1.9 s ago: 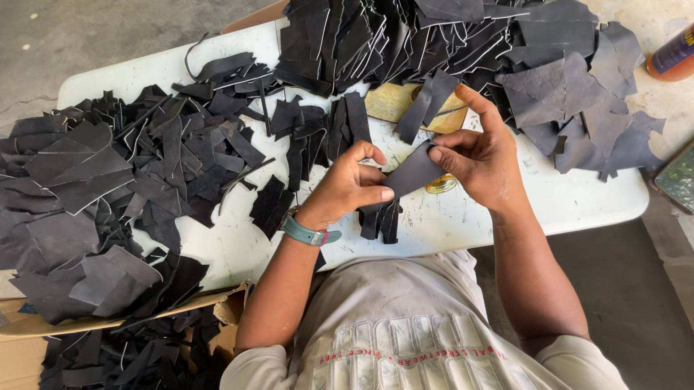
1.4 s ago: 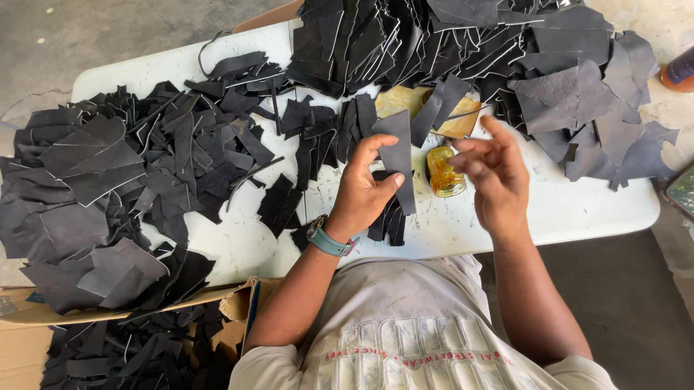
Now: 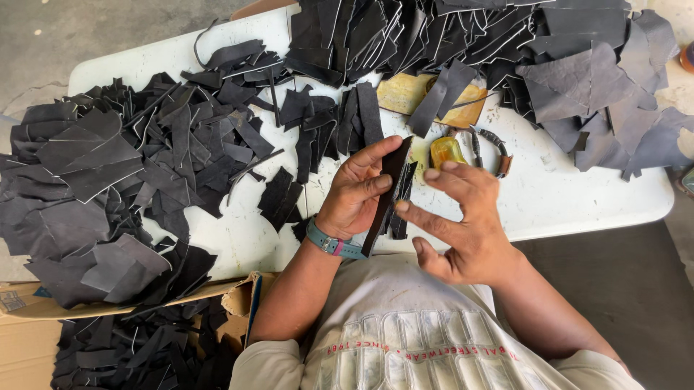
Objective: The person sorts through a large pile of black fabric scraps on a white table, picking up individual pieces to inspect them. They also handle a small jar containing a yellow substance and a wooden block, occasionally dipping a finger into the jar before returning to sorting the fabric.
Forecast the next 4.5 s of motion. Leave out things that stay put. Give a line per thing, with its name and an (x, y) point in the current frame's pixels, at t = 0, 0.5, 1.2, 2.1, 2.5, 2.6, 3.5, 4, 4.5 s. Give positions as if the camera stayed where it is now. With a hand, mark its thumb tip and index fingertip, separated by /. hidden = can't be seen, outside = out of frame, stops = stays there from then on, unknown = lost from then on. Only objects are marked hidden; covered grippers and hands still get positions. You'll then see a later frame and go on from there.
tapered black fabric piece: (388, 190) (392, 181) (389, 165) (372, 141) (379, 155) (382, 156) (391, 165) (399, 181) (400, 178)
left hand: (390, 181)/(400, 140) (387, 183)/(389, 147) (386, 178)/(384, 143) (378, 176)/(367, 108) (379, 185)/(381, 120) (381, 187)/(382, 124) (386, 195)/(393, 133) (392, 206)/(407, 147) (395, 203)/(404, 144)
right hand: (416, 234)/(402, 200) (439, 218)/(435, 137) (436, 234)/(412, 155) (423, 233)/(399, 213) (419, 211)/(395, 189) (421, 203)/(396, 184) (429, 207)/(402, 190) (450, 161)/(435, 124) (433, 195)/(418, 164)

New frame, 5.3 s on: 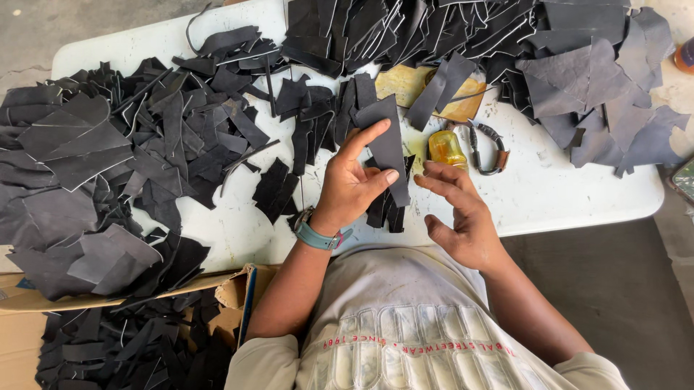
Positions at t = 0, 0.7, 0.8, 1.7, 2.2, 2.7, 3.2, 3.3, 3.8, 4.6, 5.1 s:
tapered black fabric piece: (384, 145) (361, 152) (353, 148) (365, 168) (340, 131) (374, 95) (368, 106) (367, 108) (376, 111) hidden hidden
long notched black fabric strip: (429, 95) (429, 95) (429, 95) (429, 95) (429, 95) (429, 95) (429, 95) (429, 95) (429, 95) (395, 98) (415, 131)
left hand: (395, 173)/(389, 122) (363, 156)/(344, 109) (354, 152)/(328, 103) (364, 167)/(351, 124) (349, 138)/(340, 119) (358, 105)/(368, 97) (350, 120)/(363, 113) (345, 127)/(359, 120) (382, 118)/(381, 107) (390, 99)/(366, 59) (406, 120)/(389, 78)
right hand: (431, 223)/(419, 182) (438, 221)/(436, 179) (439, 219)/(437, 175) (445, 209)/(452, 170) (434, 212)/(439, 171) (446, 211)/(450, 173) (449, 212)/(450, 177) (448, 211)/(449, 178) (452, 211)/(448, 180) (452, 201)/(446, 178) (461, 188)/(489, 135)

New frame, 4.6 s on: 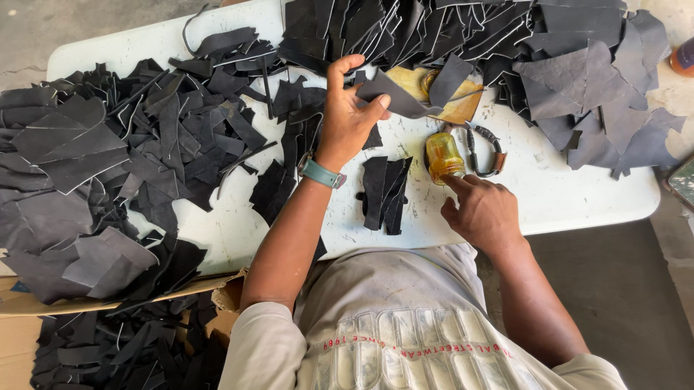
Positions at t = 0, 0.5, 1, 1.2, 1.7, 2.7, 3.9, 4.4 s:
long notched black fabric strip: (393, 96) (413, 131) (418, 158) (417, 167) (412, 174) (403, 165) (391, 153) (394, 160)
left hand: (387, 98)/(363, 57) (403, 120)/(386, 77) (412, 166)/(418, 119) (407, 176)/(420, 128) (403, 182)/(416, 135) (393, 173)/(405, 139) (393, 192)/(396, 112) (388, 197)/(401, 128)
right hand: (450, 200)/(444, 177) (459, 188)/(488, 134) (458, 197)/(475, 136) (444, 209)/(445, 155) (444, 185)/(444, 136) (419, 237)/(408, 196) (414, 264)/(402, 219) (423, 243)/(420, 207)

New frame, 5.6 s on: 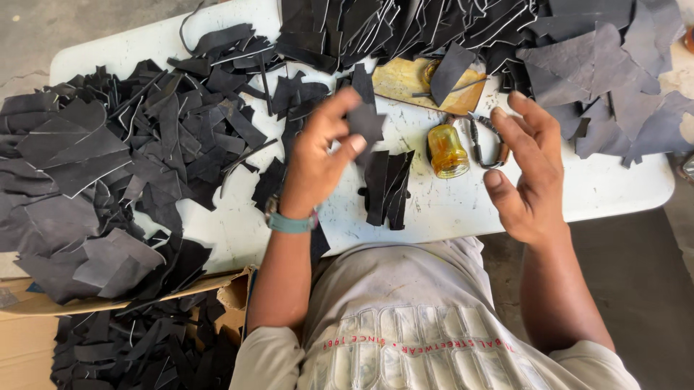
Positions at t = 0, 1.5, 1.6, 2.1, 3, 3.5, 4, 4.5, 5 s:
long notched black fabric strip: (365, 125) (362, 101) stops
short black fabric piece: (450, 71) (461, 58) (455, 50) (411, 125) (418, 176) (412, 176) (415, 176) stops
left hand: (361, 141)/(361, 118) (447, 76)/(436, 69) (443, 68)/(432, 65) (408, 135)/(409, 112) (412, 182)/(424, 145) (407, 180)/(417, 147) (407, 184)/(422, 137) (407, 190)/(427, 117) (404, 200)/(428, 124)
right hand: (485, 172)/(494, 117) (459, 192)/(452, 164) (457, 193)/(452, 167) (462, 202)/(454, 175) (449, 221)/(440, 176) (438, 224)/(426, 187) (443, 224)/(432, 181) (437, 223)/(423, 193) (443, 220)/(431, 191)

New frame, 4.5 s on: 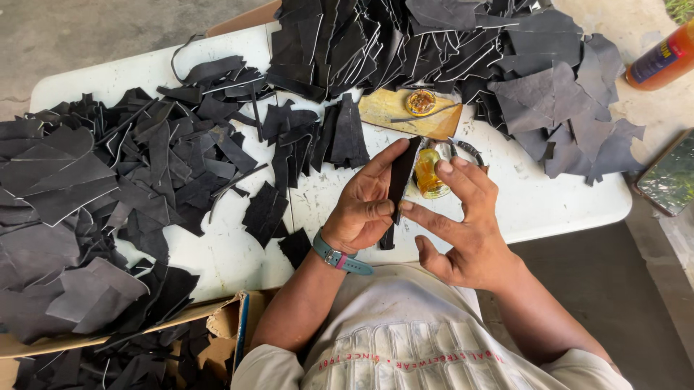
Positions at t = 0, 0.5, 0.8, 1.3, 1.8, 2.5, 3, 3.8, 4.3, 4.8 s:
short black fabric piece: (399, 186) (399, 190) (400, 196) (396, 194) (394, 191) (383, 186) (340, 152) (339, 127) stops
left hand: (393, 208)/(408, 141) (390, 217)/(409, 148) (386, 230)/(410, 159) (386, 223)/(409, 156) (385, 216)/(404, 151) (374, 203)/(382, 142) (338, 152)/(319, 114) (314, 138)/(334, 136) (286, 161)/(295, 159) (197, 157)/(158, 119)
right hand: (421, 239)/(407, 211) (427, 236)/(415, 208) (436, 213)/(429, 176) (428, 234)/(414, 194) (420, 228)/(402, 211) (413, 249)/(391, 236) (422, 240)/(421, 201) (415, 234)/(409, 200) (392, 230)/(385, 200) (379, 231)/(370, 201)

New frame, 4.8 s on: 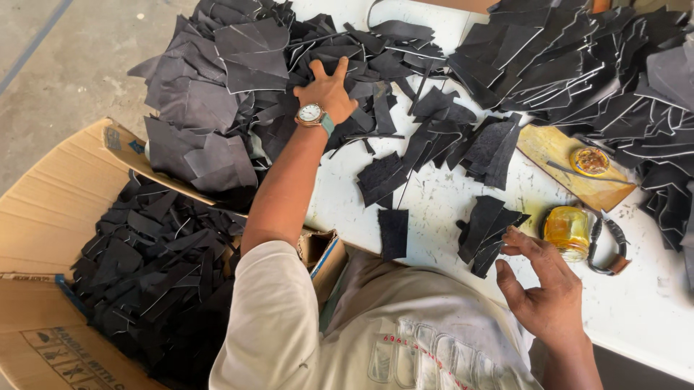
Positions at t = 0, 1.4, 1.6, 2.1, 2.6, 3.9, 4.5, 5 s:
handful of black fabric scraps: (338, 89) outside outside stops
pointed black fabric strip: hidden hidden hidden (603, 149) (582, 152) (544, 245) (540, 230) (550, 212)
left hand: (353, 103)/(343, 54) (602, 197)/(640, 163) (578, 176)/(600, 154) (584, 183)/(608, 152) (557, 171)/(574, 156) (538, 246)/(575, 210) (537, 229)/(571, 195) (534, 224)/(559, 187)
right hand: (500, 260)/(513, 228) (559, 293)/(571, 267) (572, 293)/(580, 268) (556, 279)/(566, 249) (551, 273)/(556, 248) (592, 285)/(632, 223) (556, 288)/(568, 254) (538, 292)/(549, 260)

